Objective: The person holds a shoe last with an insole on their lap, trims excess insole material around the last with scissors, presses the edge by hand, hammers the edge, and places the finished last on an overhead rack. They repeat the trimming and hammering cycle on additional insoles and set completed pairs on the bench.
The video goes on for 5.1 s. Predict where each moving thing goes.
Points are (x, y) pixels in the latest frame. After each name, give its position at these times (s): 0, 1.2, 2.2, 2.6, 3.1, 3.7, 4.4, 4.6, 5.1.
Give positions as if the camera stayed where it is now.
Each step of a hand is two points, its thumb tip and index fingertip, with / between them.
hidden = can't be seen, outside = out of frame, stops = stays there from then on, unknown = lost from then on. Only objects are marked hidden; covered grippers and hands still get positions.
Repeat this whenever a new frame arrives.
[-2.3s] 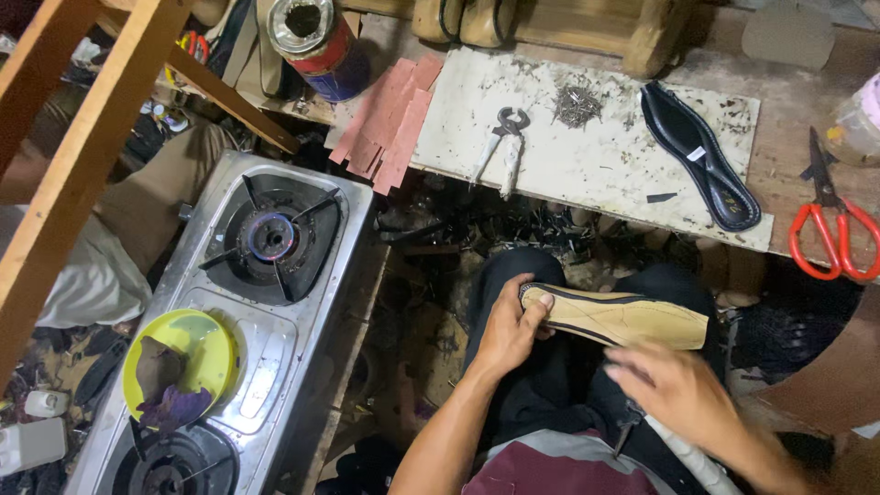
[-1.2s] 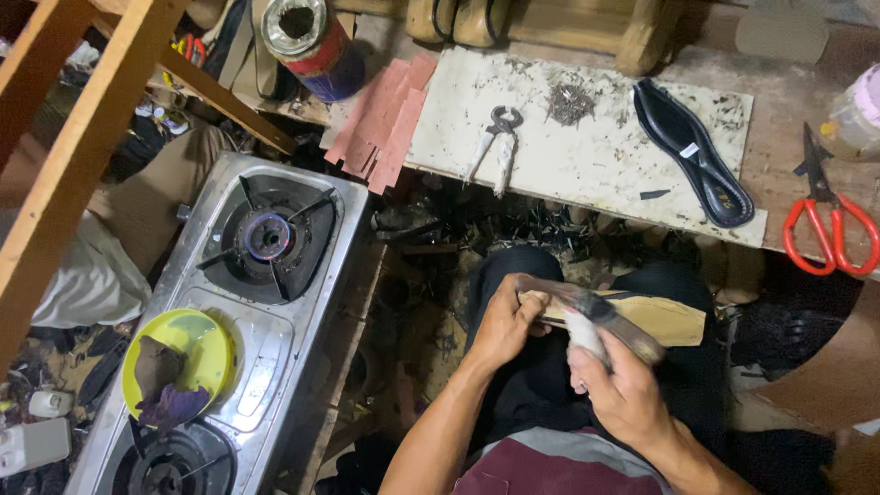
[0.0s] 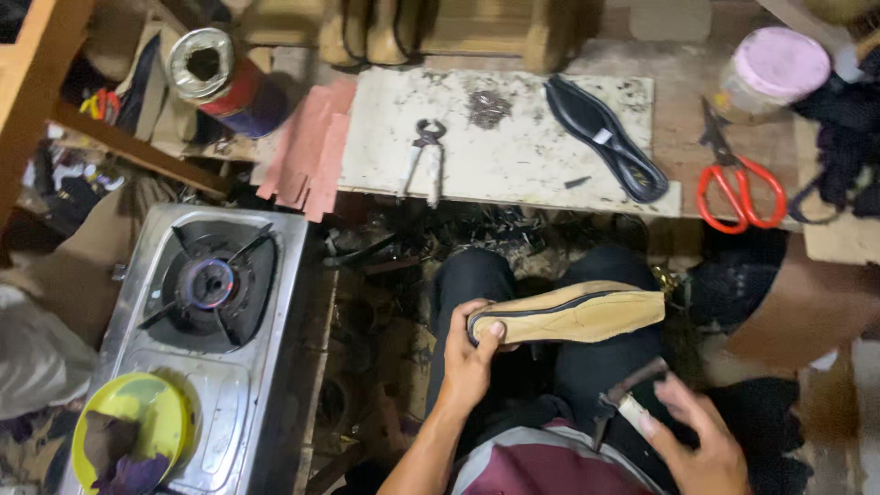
wooden shoe last with insole: (568, 313) (557, 361) (525, 340) (527, 339) (573, 355) stops
hammer with white-wrapped handle: (635, 411) hidden (639, 411) (639, 411) (639, 411) (639, 411) (634, 417) (659, 403) (698, 425)
left hand: (498, 327)/(487, 308) (563, 359)/(554, 323) (509, 296)/(515, 286) (514, 295)/(520, 285) (593, 312)/(582, 284) (584, 332)/(587, 308) (582, 326)/(582, 325) (582, 326)/(582, 323) (585, 338)/(575, 307)
right hand: (650, 420)/(669, 380) (561, 384)/(573, 324) (496, 128)/(500, 108) (542, 147)/(538, 132) (625, 296)/(617, 290) (590, 331)/(589, 327) (627, 445)/(622, 383) (638, 418)/(659, 369) (649, 422)/(659, 389)

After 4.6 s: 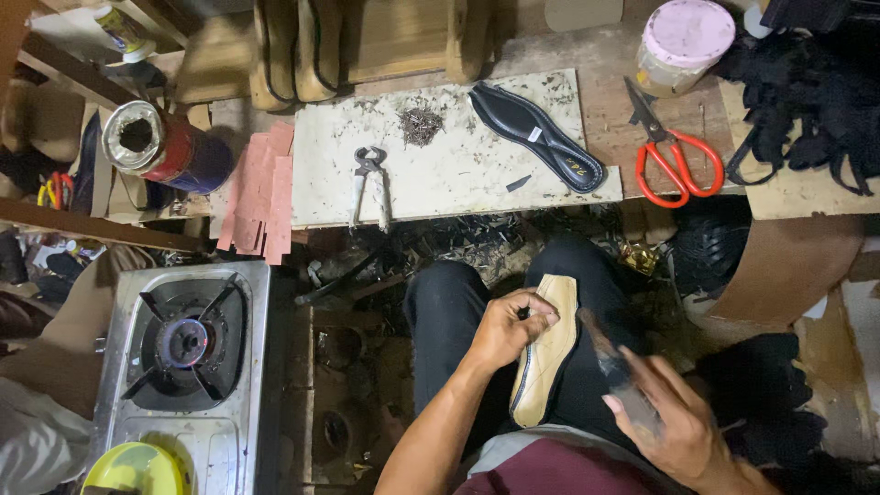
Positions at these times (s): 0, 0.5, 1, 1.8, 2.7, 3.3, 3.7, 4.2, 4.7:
wooden shoe last with insole: (546, 352) (544, 349) (549, 325) (468, 370) (481, 408) (481, 425) (494, 422) (536, 418) (418, 337)
hammer with white-wrapped handle: (626, 385) (655, 404) (609, 395) (623, 367) stops
red-handled scissors: (665, 144) (665, 144) (665, 144) (656, 148) (528, 388) (542, 394) (559, 391) (577, 352) (567, 333)
left hand: (551, 318)/(551, 315) (555, 330)/(542, 300) (574, 348)/(537, 292) (452, 323)/(454, 320) (426, 345)/(451, 318) (440, 370)/(460, 341) (460, 369)/(478, 348) (510, 360)/(518, 312) (498, 359)/(487, 324)
right hand: (613, 402)/(626, 350) (618, 406)/(622, 371) (624, 426)/(617, 380) (664, 183)/(681, 129) (527, 399)/(533, 364) (544, 410)/(550, 382) (560, 402)/(572, 384) (545, 366)/(561, 344) (531, 352)/(529, 348)

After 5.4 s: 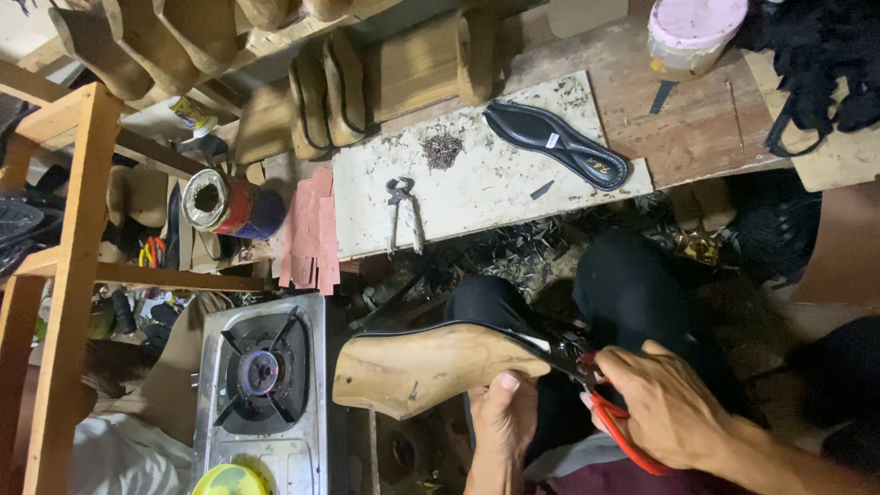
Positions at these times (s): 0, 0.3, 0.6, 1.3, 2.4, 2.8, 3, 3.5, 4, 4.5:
wooden shoe last with insole: (433, 367) (427, 389) (420, 392) (469, 375) (462, 270) (396, 141) (395, 99) (391, 76) (396, 87) (396, 87)
wooden shoe last: (477, 55) (477, 55) (477, 55) (477, 55) (477, 55) (477, 55) (477, 55) (477, 55) (478, 51) (511, 225)
red-handled scissors: (594, 389) (609, 402) (603, 400) (603, 363) (644, 112) (630, 106) (635, 106) stops
left hand: (512, 377)/(502, 344) (514, 398)/(511, 368) (516, 404)/(509, 375) (563, 409)/(559, 380) (463, 342)/(425, 295) (416, 183)/(366, 161) (414, 144)/(367, 110) (426, 116)/(418, 102) (481, 83)/(457, 77) (448, 267)/(461, 247)
right hand: (593, 404)/(594, 368) (619, 410)/(621, 390) (603, 415)/(616, 394) (584, 391)/(576, 363) (653, 135)/(666, 109) (640, 123)/(645, 114) (644, 124)/(647, 114) (649, 125)/(652, 116) (652, 127)/(653, 117) (641, 126)/(645, 118)

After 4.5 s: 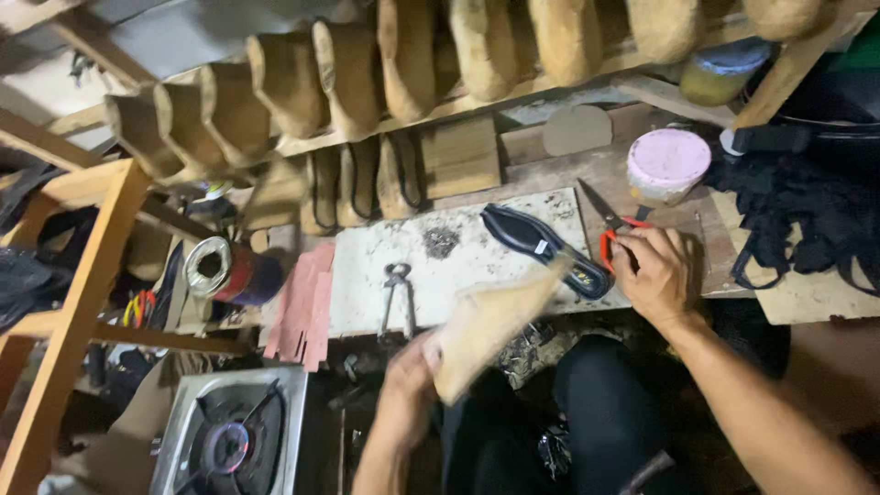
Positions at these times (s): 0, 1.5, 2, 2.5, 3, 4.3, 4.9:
wooden shoe last: (495, 327) (504, 405) (487, 408) (508, 417) (516, 439) (515, 424) (530, 407)
black insole with tan underside: (543, 249) (555, 396) (529, 398) (521, 413) (532, 453) (528, 431) (542, 405)
left hand: (432, 362)/(446, 339) (482, 434)/(465, 387) (477, 434)/(461, 384) (466, 421)/(463, 402) (448, 470)/(443, 440) (448, 442)/(448, 419) (475, 410)/(474, 394)
right hand: (617, 247)/(620, 241) (510, 423)/(502, 401) (484, 428)/(477, 402) (540, 424)/(534, 391) (603, 446)/(600, 407) (592, 417)/(591, 391) (440, 244)/(438, 238)

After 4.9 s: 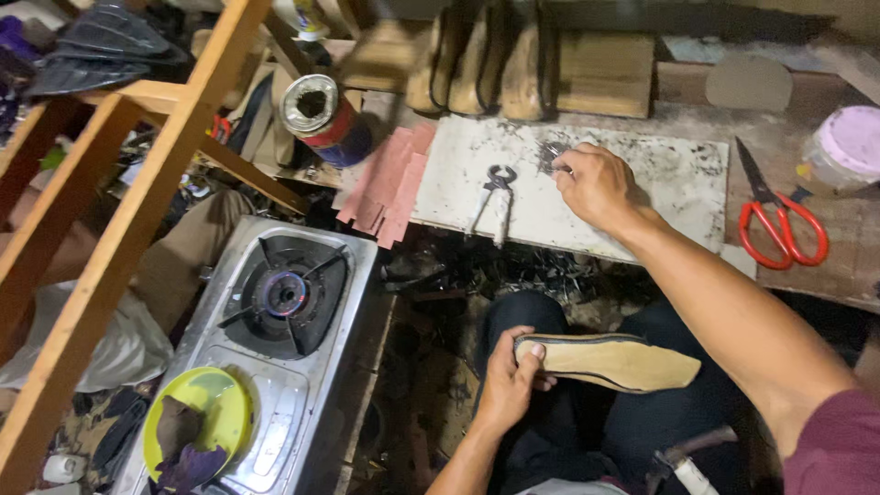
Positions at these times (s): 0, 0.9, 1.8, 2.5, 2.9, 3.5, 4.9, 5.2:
black insole with tan underside: (609, 363) (614, 360) (614, 357) (616, 357) (617, 358) (616, 356) (619, 364) (656, 343)
right hand: (557, 172)/(556, 165) (548, 173)/(554, 170) (545, 178)/(549, 176) (557, 186)/(556, 183) (561, 190)/(561, 187) (565, 173)/(564, 175) (529, 330)/(536, 327) (528, 330)/(539, 326)

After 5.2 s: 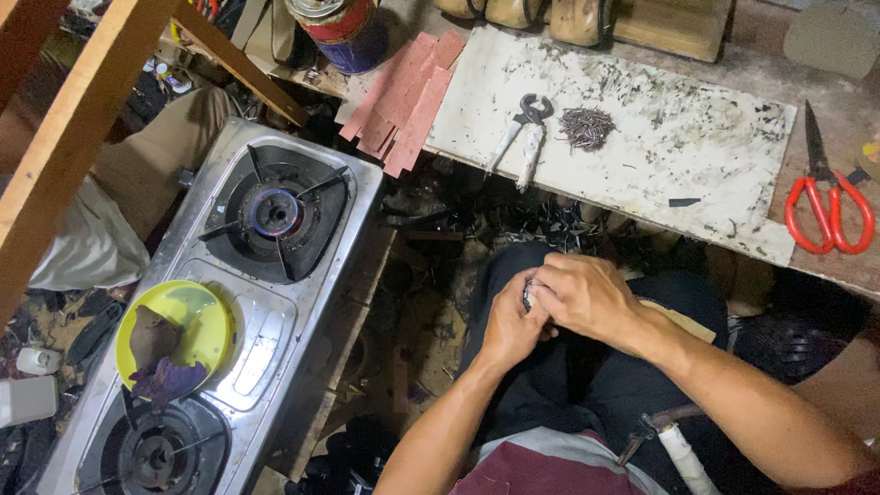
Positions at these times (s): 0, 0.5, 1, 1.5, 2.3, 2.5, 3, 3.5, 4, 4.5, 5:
wooden shoe last: (616, 316) (625, 325) (612, 320) (622, 327) (618, 320) (623, 324) (619, 323) (655, 354) (607, 413) (602, 407) (574, 393)
black insole with tan underside: (667, 319) (654, 325) (619, 322) (628, 330) (628, 321) (630, 325) (625, 324) (658, 361) (605, 419) (601, 409) (574, 395)
hammer with white-wrapped handle: (681, 452) (681, 452) (681, 452) (683, 456) (652, 381) (600, 346) (660, 394) outside stops
left hand: (549, 297)/(545, 275) (552, 307)/(549, 279) (551, 296)/(545, 274) (556, 296)/(549, 278) (542, 303)/(544, 282) (542, 298)/(545, 279) (546, 296)/(542, 280) (567, 345)/(563, 324) (606, 434)/(598, 357) (608, 410)/(602, 371) (574, 353)/(577, 341)
right hand: (537, 289)/(549, 286) (531, 299)/(540, 294) (582, 312)/(581, 305) (660, 473)/(670, 407) (603, 374)/(609, 340) (579, 363)/(585, 327) (614, 397)/(625, 365) (682, 433)/(717, 389) (608, 430)/(645, 363) (597, 428)/(625, 358) (585, 388)/(598, 343)

